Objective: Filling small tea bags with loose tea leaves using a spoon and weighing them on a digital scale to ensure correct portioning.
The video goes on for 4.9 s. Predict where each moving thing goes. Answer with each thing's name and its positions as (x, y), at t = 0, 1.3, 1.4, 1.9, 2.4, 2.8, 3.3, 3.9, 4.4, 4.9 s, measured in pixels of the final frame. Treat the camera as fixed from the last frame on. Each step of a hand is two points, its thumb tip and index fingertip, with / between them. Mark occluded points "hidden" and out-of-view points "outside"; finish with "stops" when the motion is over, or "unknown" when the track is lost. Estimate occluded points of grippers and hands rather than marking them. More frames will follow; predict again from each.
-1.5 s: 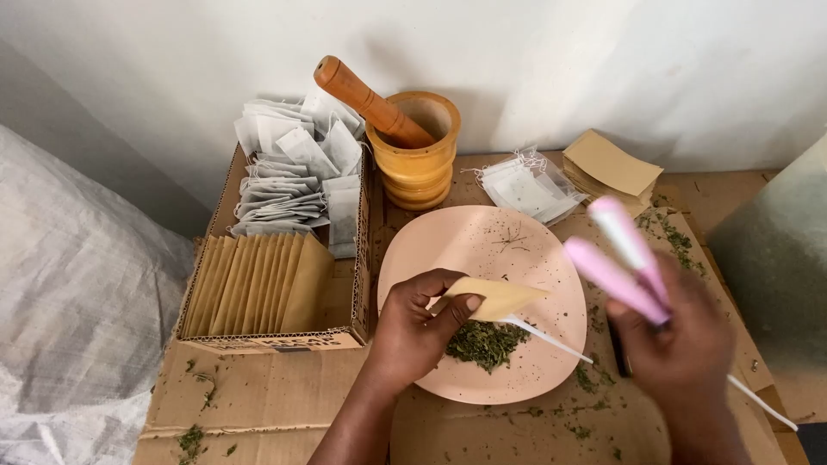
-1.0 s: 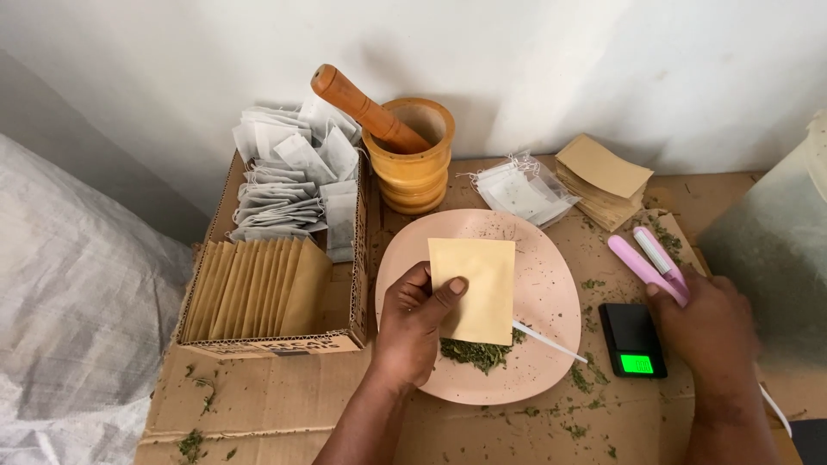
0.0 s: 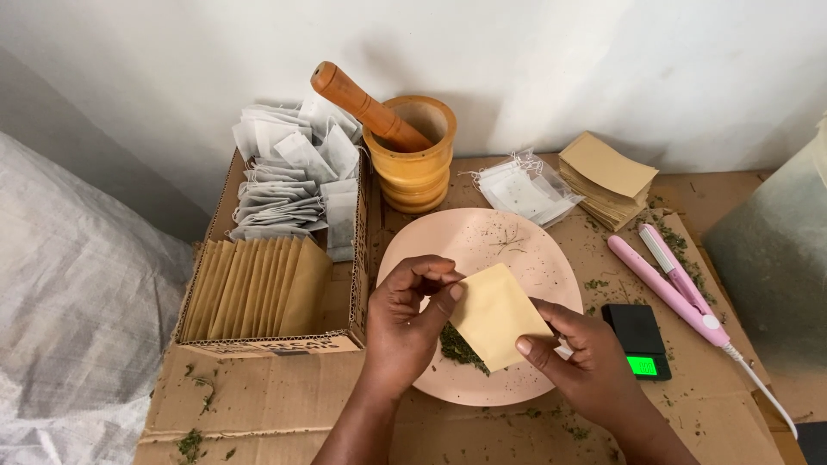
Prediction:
brown paper sachet: (496, 316) (285, 242) (275, 258) (301, 271) (309, 275) (310, 271) hidden hidden hidden hidden
left hand: (456, 288)/(450, 267) (250, 276)/(234, 275) (245, 287)/(235, 288) (283, 307)/(283, 318) (290, 312)/(285, 322) (304, 296)/(295, 296) (323, 264)/(338, 249) (321, 281)/(326, 262) (317, 289)/(324, 270) (329, 283)/(330, 265)
right hand: (522, 344)/(515, 300) (576, 304)/(597, 255) (568, 304)/(588, 255) (565, 307)/(582, 258) (566, 306)/(579, 261) (566, 306)/(580, 261) (572, 305)/(585, 261) (574, 305)/(587, 260) (578, 305)/(590, 260) (581, 304)/(592, 261)

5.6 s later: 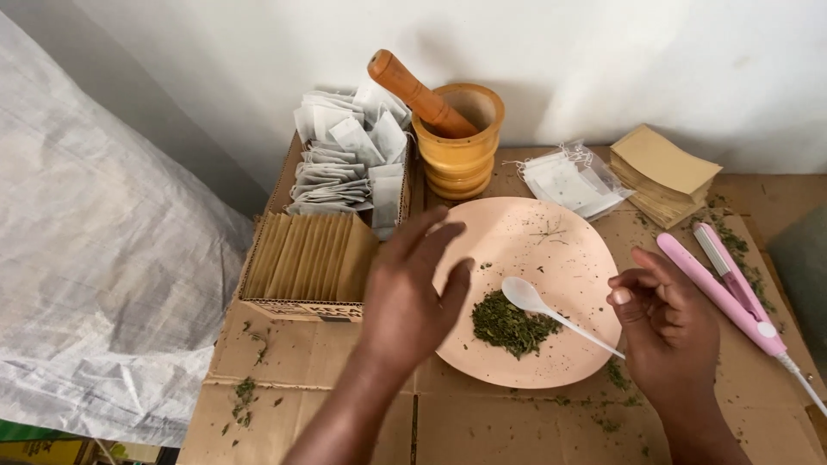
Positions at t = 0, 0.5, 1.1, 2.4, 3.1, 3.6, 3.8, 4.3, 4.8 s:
white drawstring tea bag: (355, 142) (355, 142) (355, 142) (355, 136) (336, 132) (472, 268) (532, 304) (542, 316) (533, 327)
left hand: (466, 257)/(458, 224) (485, 297)/(483, 270) (351, 151)/(346, 125) (333, 127)/(337, 127) (324, 129)/(309, 140) (480, 274)/(462, 275) (528, 322)/(498, 319) (549, 325)/(547, 302) (532, 322)/(531, 300)
right hand: (621, 294)/(636, 253) (616, 297)/(632, 255) (550, 300)/(554, 267) (530, 326)/(526, 291) (532, 323)/(530, 287) (564, 325)/(561, 289) (577, 330)/(577, 293) (556, 337)/(564, 291) (562, 330)/(567, 288)

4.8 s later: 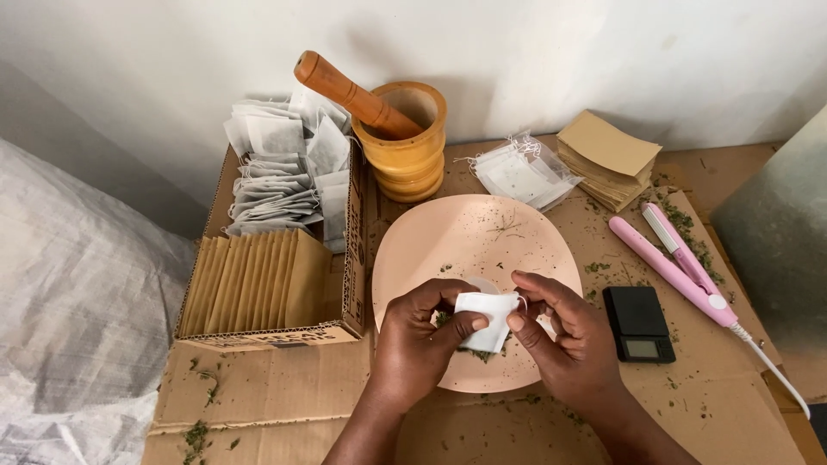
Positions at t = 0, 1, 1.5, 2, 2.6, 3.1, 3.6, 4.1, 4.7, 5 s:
white drawstring tea bag: (485, 320) (484, 314) (478, 306) (476, 310) (472, 300) stops
left hand: (483, 316)/(480, 294) (471, 312)/(469, 296) (461, 306)/(457, 290) (464, 309)/(460, 294) (459, 303)/(457, 291) stops
right hand: (514, 320)/(515, 278) (512, 328)/(513, 285) (526, 319)/(530, 279) (537, 313)/(540, 274) (640, 333)/(642, 304) (677, 335)/(663, 315) (664, 334)/(649, 312) (657, 336)/(645, 312) (678, 348)/(654, 313) (674, 348)/(654, 308)

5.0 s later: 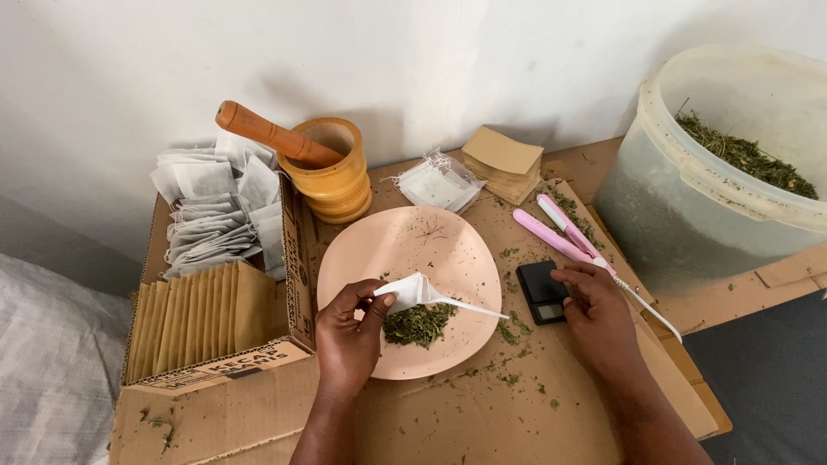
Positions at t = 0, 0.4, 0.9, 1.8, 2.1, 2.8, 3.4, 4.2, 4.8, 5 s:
white drawstring tea bag: (401, 292) (407, 295) (412, 301) (559, 252) (560, 260) (548, 266) (536, 271) stops
right hand: (574, 304)/(554, 275) (568, 285)/(561, 263) (427, 306)/(424, 269) (576, 256)/(582, 229) (578, 265)/(588, 237) (566, 268)/(570, 235) (564, 265)/(559, 250) (575, 259)/(569, 245) stops

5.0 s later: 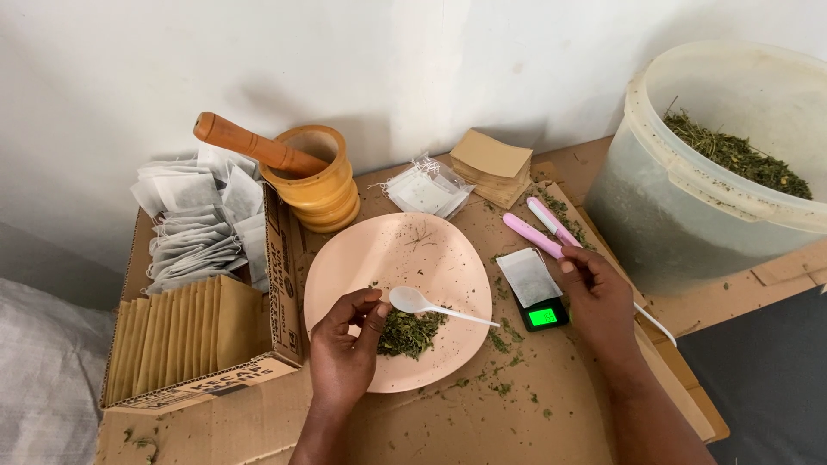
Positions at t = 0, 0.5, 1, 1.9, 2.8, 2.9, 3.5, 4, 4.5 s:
white drawstring tea bag: (527, 276) (527, 276) (532, 280) (490, 258) (363, 295) (361, 296) (370, 300) (380, 302) (386, 309)
white plastic spoon: (437, 309) (437, 309) (437, 309) (437, 309) (426, 308) (427, 309) (442, 274) (426, 280) (419, 289)
left hand: (383, 308)/(381, 294) (382, 308)/(380, 293) (384, 307)/(383, 293) (392, 312)/(388, 295) (349, 298)/(355, 295) (347, 298)/(355, 298) (351, 301)/(357, 311) (362, 305)/(363, 307) (369, 305)/(374, 306)
right hand: (564, 264)/(560, 248) (543, 253)/(535, 236) (516, 247)/(516, 247) (497, 242)/(500, 245) (435, 301)/(438, 287) (434, 305)/(437, 286) (454, 282)/(455, 274) (442, 281)/(432, 275) (437, 291)/(419, 283)

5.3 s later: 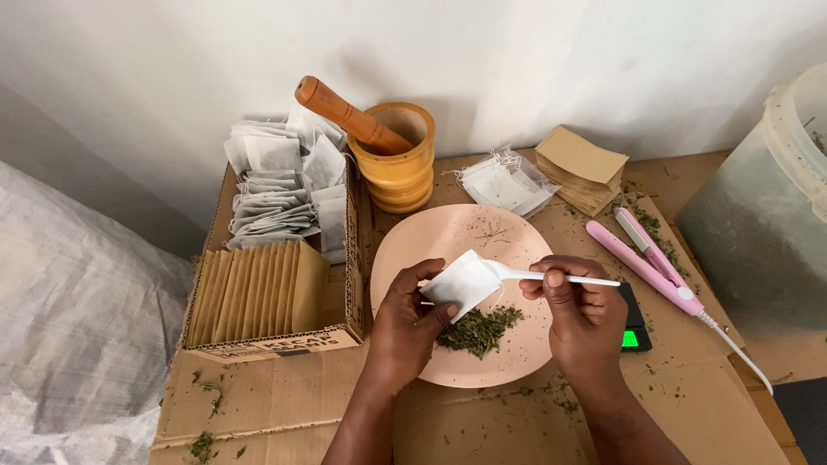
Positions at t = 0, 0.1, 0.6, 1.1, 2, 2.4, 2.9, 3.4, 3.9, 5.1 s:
white plastic spoon: (531, 275) (532, 275) (525, 280) (520, 280) (524, 279) (524, 278) (519, 285) (522, 284) (523, 281) (512, 287)
left hand: (455, 309)/(443, 266) (452, 304)/(439, 264) (451, 302)/(443, 264) (447, 301)/(439, 269) (450, 300)/(446, 275) (449, 301)/(445, 276) (447, 299)/(443, 275) (444, 299)/(437, 274) (442, 299)/(437, 274) (452, 315)/(448, 264)
right hand: (552, 275)/(543, 266) (553, 274)/(545, 267) (543, 279)/(532, 272) (546, 269)/(534, 275) (552, 265)/(542, 269) (555, 264)/(545, 268) (542, 270)/(531, 278) (549, 268)/(538, 275) (555, 264)/(546, 272) (539, 270)/(527, 278)

